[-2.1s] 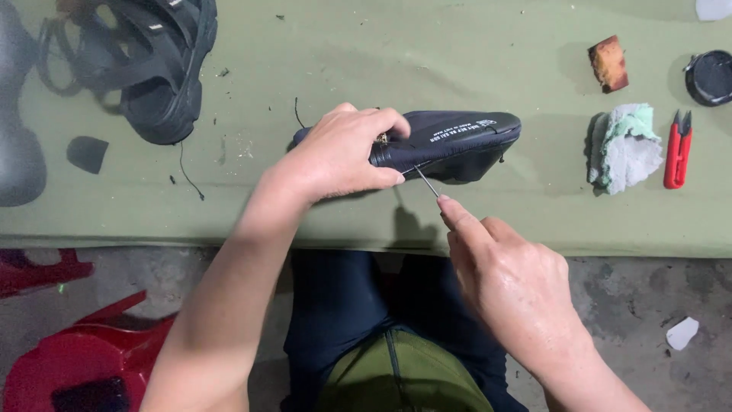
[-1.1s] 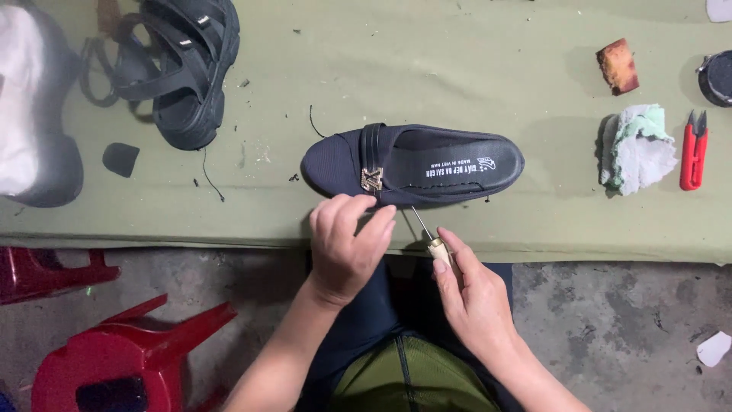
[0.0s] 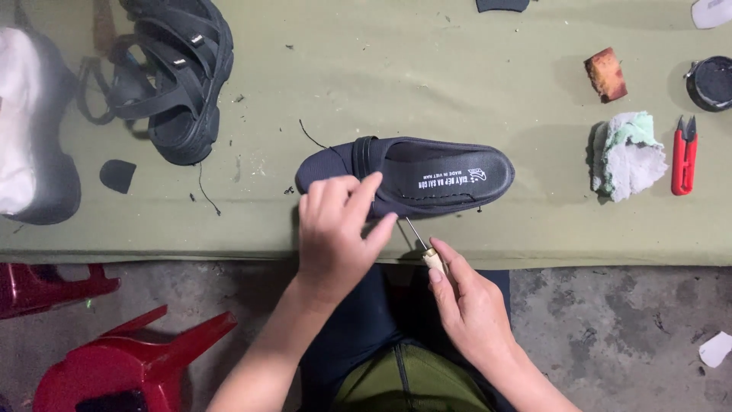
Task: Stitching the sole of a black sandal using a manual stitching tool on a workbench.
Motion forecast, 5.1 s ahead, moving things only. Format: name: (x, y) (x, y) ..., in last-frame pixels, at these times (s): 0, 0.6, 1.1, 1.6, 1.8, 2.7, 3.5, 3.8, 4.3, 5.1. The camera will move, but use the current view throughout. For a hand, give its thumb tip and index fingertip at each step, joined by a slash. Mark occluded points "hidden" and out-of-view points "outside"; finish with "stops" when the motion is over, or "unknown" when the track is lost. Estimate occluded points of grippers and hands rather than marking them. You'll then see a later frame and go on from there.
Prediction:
black slip-on sandal with gold buckle: (405, 177) (405, 177) (405, 177) (405, 177) (404, 175) (410, 153) stops
wooden-handled stitching awl: (431, 256) (430, 256) (431, 256) (432, 256) (430, 254) (438, 223) (445, 214) (444, 211) (424, 189) (438, 215)
left hand: (389, 212)/(377, 178) (377, 196)/(376, 189) (349, 195)/(363, 209) (370, 170)/(372, 201) (377, 176)/(384, 180) (374, 185)/(374, 159) (375, 184)/(373, 160) (371, 183)/(376, 160) (372, 187)/(372, 156) (376, 187)/(379, 163)
right hand: (434, 275)/(432, 242) (435, 274)/(432, 243) (435, 274)/(433, 242) (437, 275)/(435, 243) (435, 273)/(434, 241) (440, 246)/(444, 209) (454, 240)/(447, 202) (455, 237)/(448, 200) (493, 228)/(430, 190) (438, 230)/(438, 202)

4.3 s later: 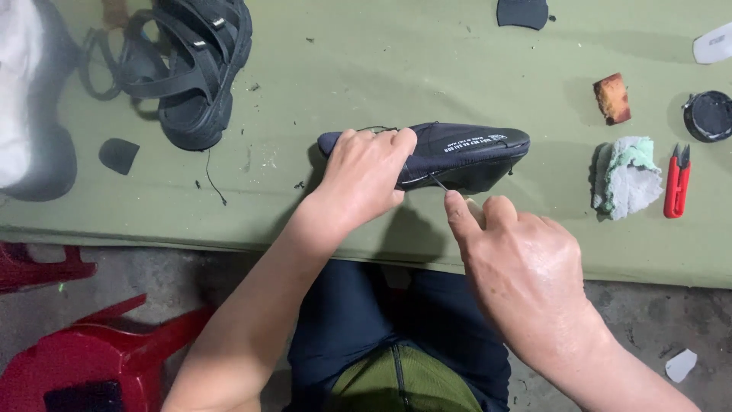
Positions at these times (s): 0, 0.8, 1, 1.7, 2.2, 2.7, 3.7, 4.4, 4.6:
black slip-on sandal with gold buckle: (426, 154) (429, 152) (429, 149) (426, 139) (424, 142) (421, 155) (417, 178) (414, 178) (413, 173)
wooden-handled stitching awl: (448, 195) (457, 222) (457, 220) (460, 210) (449, 222) (450, 238) (443, 267) (447, 262) (445, 256)
left hand: (389, 188)/(393, 158) (391, 189)/(400, 165) (396, 190)/(401, 165) (374, 165)/(398, 168) (412, 197)/(411, 154) (394, 167)/(404, 175) (389, 186)/(393, 201) stops
right hand: (514, 238)/(455, 196) (457, 236)/(458, 209) (459, 230)/(450, 211) (460, 231)/(461, 200) (450, 232)/(437, 210) (453, 244)/(441, 226) (447, 275)/(426, 259) (444, 273)/(440, 259) (447, 259)/(424, 255)

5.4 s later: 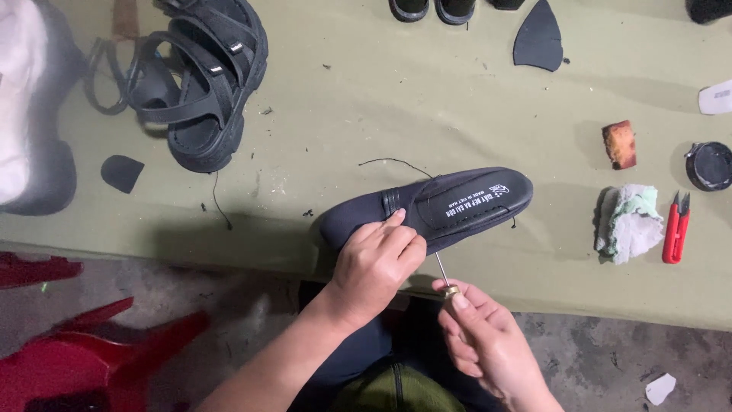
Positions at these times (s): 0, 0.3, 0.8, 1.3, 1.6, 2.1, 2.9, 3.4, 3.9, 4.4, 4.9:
black slip-on sandal with gold buckle: (427, 213) (424, 208) (423, 208) (419, 207) (420, 204) (420, 204) (418, 209) (417, 220) (420, 231) (425, 230) (427, 234)
wooden-handled stitching awl: (451, 292) (448, 282) (444, 279) (445, 274) (448, 278) (445, 277) (439, 272) (436, 276) (431, 285) stops
left hand: (401, 222)/(412, 248) (398, 222)/(409, 244) (394, 216)/(406, 246) (393, 216)/(404, 245) (395, 216)/(405, 245) (394, 218)/(406, 242) (403, 229)/(407, 244) (396, 236)/(407, 248) (393, 240)/(402, 257) (401, 246)/(412, 258) (403, 252)/(414, 264)
right hand: (453, 297)/(432, 289) (441, 298)/(450, 270) (439, 295)/(447, 267) (442, 290)/(451, 262) (451, 283)/(430, 273) (450, 280)/(427, 271) (436, 283)/(434, 263) (433, 287)/(431, 266) (430, 294)/(420, 274) (431, 294)/(433, 272) (432, 295)/(434, 272)

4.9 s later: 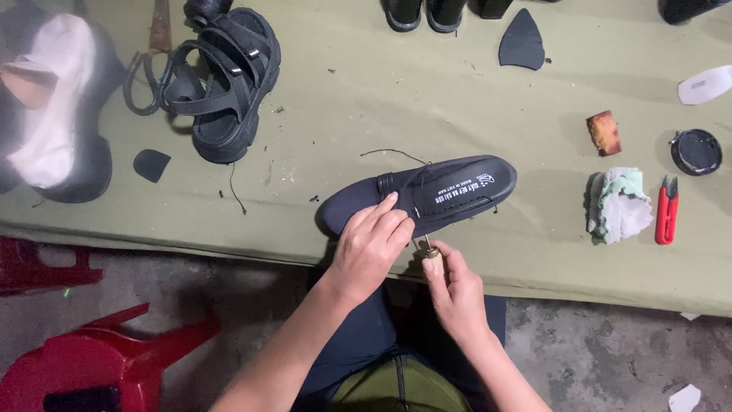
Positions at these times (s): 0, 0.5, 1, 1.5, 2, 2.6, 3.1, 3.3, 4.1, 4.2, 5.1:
black slip-on sandal with gold buckle: (419, 199) (423, 203) (424, 205) (426, 208) (422, 207) (427, 207) stops
left hand: (398, 217)/(407, 227) (418, 182)/(429, 187) (412, 190)/(402, 198) (409, 213)/(415, 210) (410, 207)/(417, 202) (410, 221)/(419, 210) (413, 208)/(420, 211) (409, 213)/(419, 206) (399, 209)/(414, 217) (397, 210)/(412, 218) (402, 210)/(405, 220)
right hand: (428, 265)/(430, 247) (429, 268)/(428, 250) (429, 267)/(424, 253) (426, 270)/(422, 257) stops

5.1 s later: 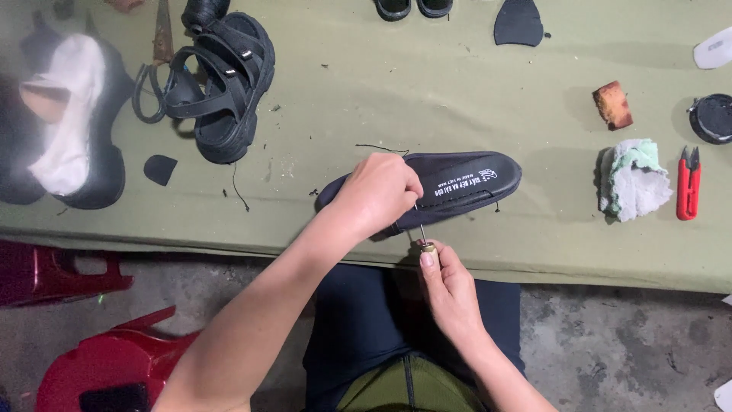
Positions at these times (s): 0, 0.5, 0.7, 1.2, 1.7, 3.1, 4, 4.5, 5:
left hand: (394, 196)/(397, 206) (403, 189)/(413, 200) (387, 188)/(398, 199) (393, 175)/(397, 190) (394, 184)/(394, 195) (415, 178)/(418, 181) (399, 170)/(401, 178) (396, 180)/(397, 195) (409, 219)/(404, 199)
right hand: (426, 255)/(416, 248) (428, 254)/(416, 244) (428, 253)/(415, 245) (428, 253)/(415, 245) (427, 251)/(414, 242) (427, 253)/(426, 233) (428, 253)/(424, 235) (426, 251)/(433, 229) (429, 248)/(422, 233)

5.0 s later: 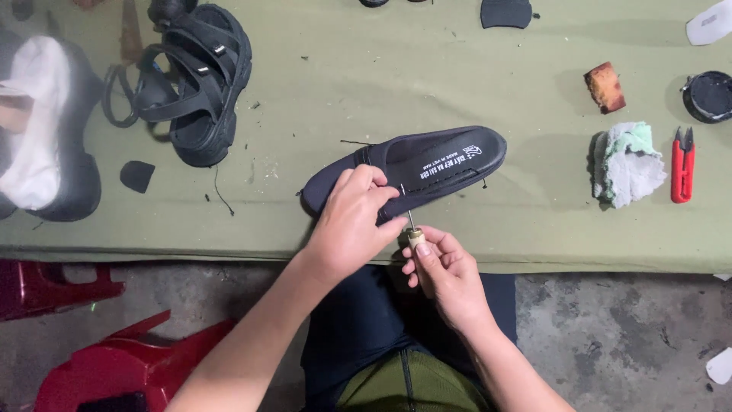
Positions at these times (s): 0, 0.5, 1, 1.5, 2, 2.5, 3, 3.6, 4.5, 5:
left hand: (398, 218)/(392, 198) (390, 220)/(393, 201) (389, 220)/(393, 202) (391, 222)/(393, 205) (394, 223)/(393, 203) (396, 224)/(393, 207) (365, 201)/(366, 182) (366, 190)/(377, 198) (383, 186)/(389, 193) (391, 189)/(389, 195)
right hand: (420, 247)/(413, 231) (420, 246)/(416, 229) (417, 245)/(413, 230) (420, 245)/(416, 230) (416, 247)/(413, 232) (418, 248)/(414, 234) (418, 244)/(416, 230) (419, 242)/(413, 228) (417, 248)/(422, 226) (424, 251)/(433, 227)

